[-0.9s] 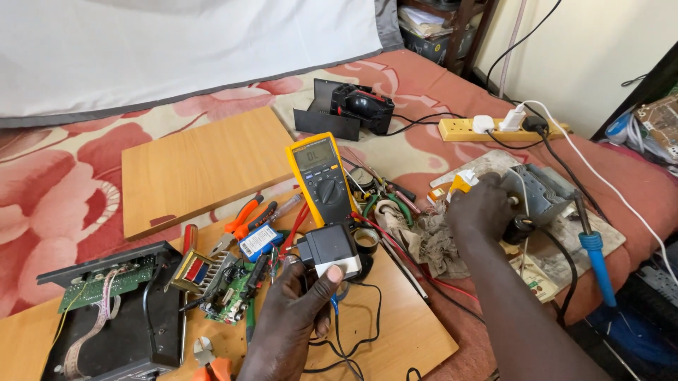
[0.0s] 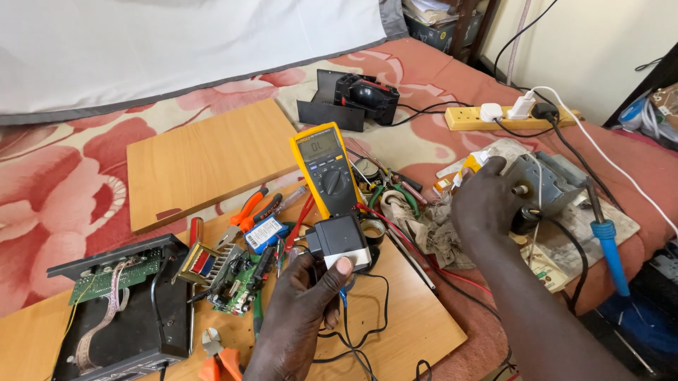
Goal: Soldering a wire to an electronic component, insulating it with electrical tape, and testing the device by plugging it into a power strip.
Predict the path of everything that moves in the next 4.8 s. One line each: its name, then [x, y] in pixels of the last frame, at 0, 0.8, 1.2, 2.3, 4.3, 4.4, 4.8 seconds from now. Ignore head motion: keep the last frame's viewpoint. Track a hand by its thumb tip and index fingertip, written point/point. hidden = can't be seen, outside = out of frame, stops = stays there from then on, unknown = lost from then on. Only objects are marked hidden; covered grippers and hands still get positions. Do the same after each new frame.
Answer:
black power adapter with white band: [342, 244] [344, 245] [347, 247] [341, 253] [268, 226] [293, 231] [358, 260]
yellow USB charger with white cable: [472, 165] [523, 171] [574, 160] [467, 207] [309, 254] [332, 264] [393, 302]
left hand: [347, 260]/[349, 249] [349, 261]/[353, 253] [351, 262]/[354, 253] [335, 268]/[370, 255] [272, 237]/[282, 222] [297, 244]/[316, 234] [356, 272]/[381, 263]
right hand: [469, 173]/[494, 169] [534, 164]/[536, 150] [566, 166]/[601, 163] [468, 231]/[508, 192] [463, 369]/[420, 315] unknown

